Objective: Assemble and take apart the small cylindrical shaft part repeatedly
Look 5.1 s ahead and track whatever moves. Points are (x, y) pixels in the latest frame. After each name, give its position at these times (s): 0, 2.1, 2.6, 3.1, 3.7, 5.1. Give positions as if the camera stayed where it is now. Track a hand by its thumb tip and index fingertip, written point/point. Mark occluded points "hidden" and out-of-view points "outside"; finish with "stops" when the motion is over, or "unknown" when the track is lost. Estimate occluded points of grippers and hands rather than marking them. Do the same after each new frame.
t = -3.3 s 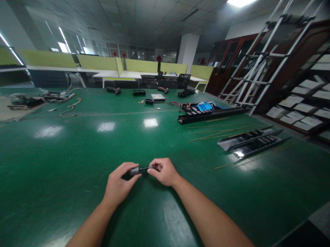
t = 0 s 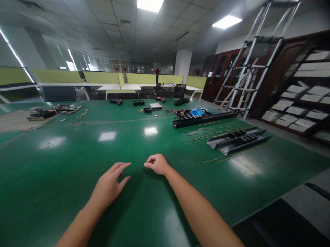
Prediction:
right hand: (145, 165)/(146, 166) (145, 164)/(145, 163) (144, 164)/(144, 163) (145, 165)/(145, 164) (138, 176)/(136, 166) (136, 176)/(134, 173)

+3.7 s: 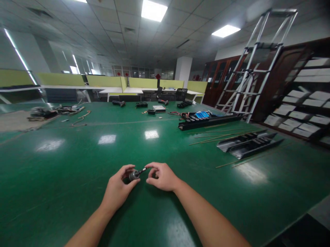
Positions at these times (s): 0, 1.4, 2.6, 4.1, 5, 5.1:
left hand: (138, 178)/(135, 167) (142, 183)/(142, 174) (141, 182)/(142, 173) (141, 180)/(141, 171) stops
right hand: (148, 181)/(145, 169) (146, 181)/(144, 178) (147, 181)/(146, 177) (149, 179)/(149, 175) (151, 177)/(151, 174) (152, 177)/(152, 174)

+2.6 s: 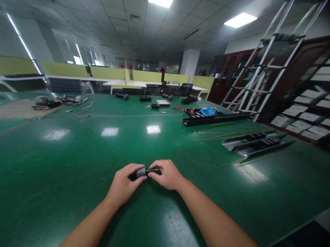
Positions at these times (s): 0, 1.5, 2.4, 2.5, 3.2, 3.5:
right hand: (150, 175)/(149, 171) (153, 173)/(152, 169) (155, 171)/(154, 168) stops

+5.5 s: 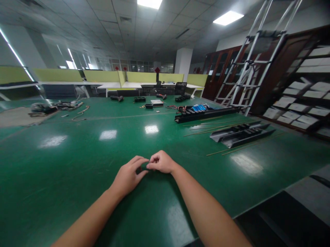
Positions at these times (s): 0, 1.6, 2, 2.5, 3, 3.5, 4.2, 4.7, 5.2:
small black and silver cylindrical shaft part: (139, 169) hidden hidden (96, 163) (140, 160) stops
right hand: (145, 168)/(149, 168) (145, 165)/(146, 167) (145, 166)/(146, 167) (145, 167)/(146, 168) (148, 166)/(147, 163) stops

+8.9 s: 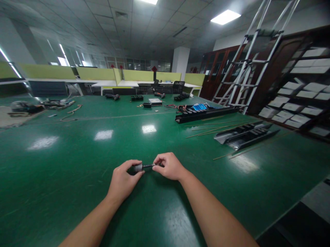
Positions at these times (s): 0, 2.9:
right hand: (154, 169)/(154, 167) (152, 176)/(153, 174)

